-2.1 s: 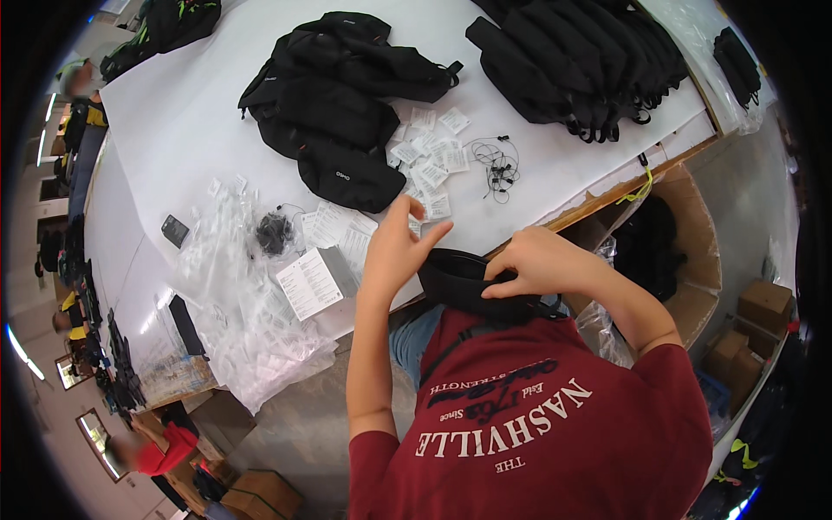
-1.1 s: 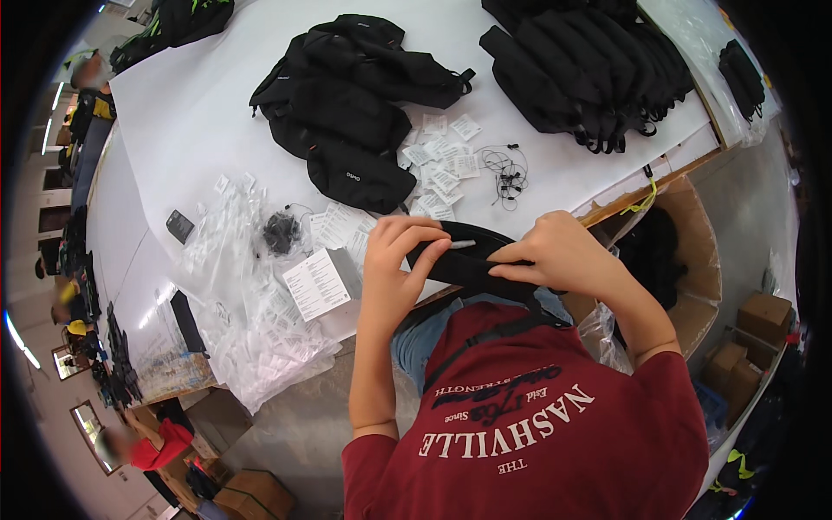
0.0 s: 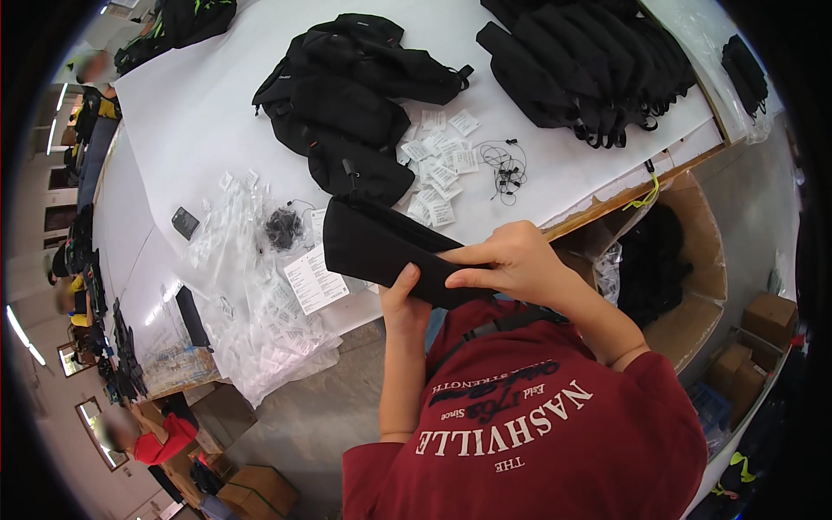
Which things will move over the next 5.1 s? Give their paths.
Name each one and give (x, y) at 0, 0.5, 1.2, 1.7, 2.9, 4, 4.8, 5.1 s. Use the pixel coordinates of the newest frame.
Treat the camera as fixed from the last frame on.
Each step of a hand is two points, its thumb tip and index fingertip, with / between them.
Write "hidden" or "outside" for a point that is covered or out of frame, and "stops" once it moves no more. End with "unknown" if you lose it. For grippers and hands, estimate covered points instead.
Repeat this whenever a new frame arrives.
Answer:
black zippered pouch: (397, 253) (388, 269) (443, 278) (371, 270) (443, 292) (681, 43) (632, 35) (621, 29)
left hand: (404, 266)/(398, 241) (378, 268)/(378, 242) (447, 275)/(434, 241) (349, 259)/(372, 261) (386, 298)/(377, 283) (332, 316)/(365, 324) (417, 290)/(435, 304) (416, 292)/(432, 304)
right hand: (454, 279)/(443, 255) (465, 222)/(456, 232) (455, 208)/(458, 198) (443, 317)/(445, 310) (502, 280)/(484, 257) (685, 66)/(701, 69) (639, 55)/(650, 41) (629, 41)/(639, 25)

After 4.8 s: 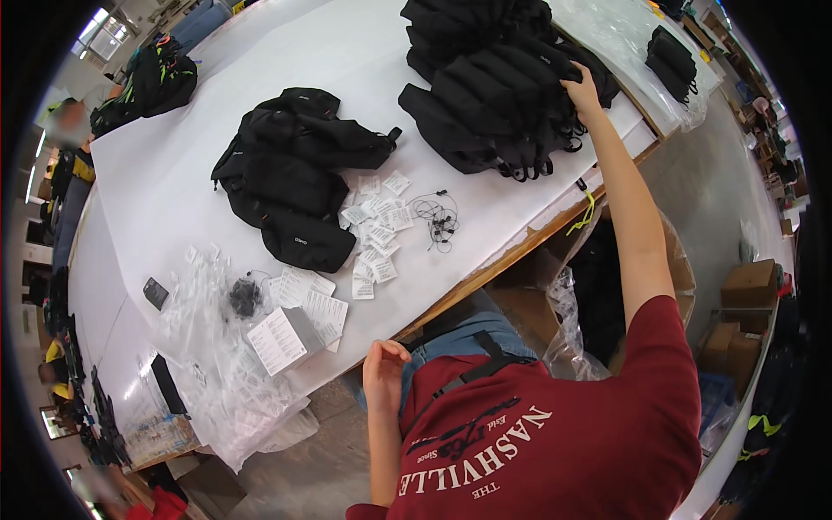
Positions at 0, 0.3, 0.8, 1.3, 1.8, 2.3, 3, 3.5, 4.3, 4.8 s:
black zippered pouch: (539, 62) (526, 59) (526, 59) (506, 69) stops
black and white hang tag: (277, 341) (277, 341) (277, 341) (277, 341) (273, 344) (294, 378) (364, 336) (377, 339) (384, 300) (412, 281)
thin black tag string: hidden hidden hidden (435, 230) (436, 199) (413, 229) (382, 312) (383, 309) (407, 311) (434, 290)
black pouch with white logo: (308, 239) (308, 239) (308, 239) (308, 239) (308, 239) (308, 239) (308, 239) (308, 239) (308, 239) (316, 223)
left hand: (372, 345)/(391, 355) (371, 347)/(388, 356) (370, 348)/(388, 354) (264, 341)/(248, 341) (261, 353)/(240, 357) (279, 378)/(265, 372) (376, 330)/(366, 319) (384, 330)/(377, 312) (348, 255)/(349, 256) (294, 187)/(289, 183)
right hand: (554, 80)/(564, 63) (541, 70)/(550, 50) (552, 69)/(567, 58) (429, 235)/(438, 233) (438, 195)/(441, 193) (410, 222)/(413, 224) (389, 315)/(378, 299) (390, 314)/(379, 288) (400, 306)/(405, 315) (425, 284)/(426, 288)

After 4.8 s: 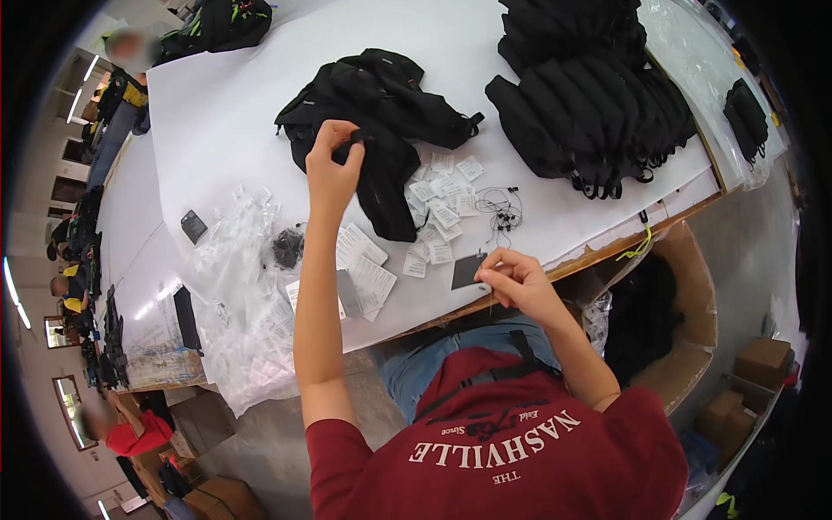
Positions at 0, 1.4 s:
black and white hang tag: (469, 270) (434, 325)
thin black tag string: (489, 285) (428, 296)
black pouch with white logo: (382, 188) (413, 256)
left hand: (366, 147)/(361, 142) (416, 297)/(414, 290)
right hand: (482, 276)/(481, 280) (450, 305)/(446, 295)

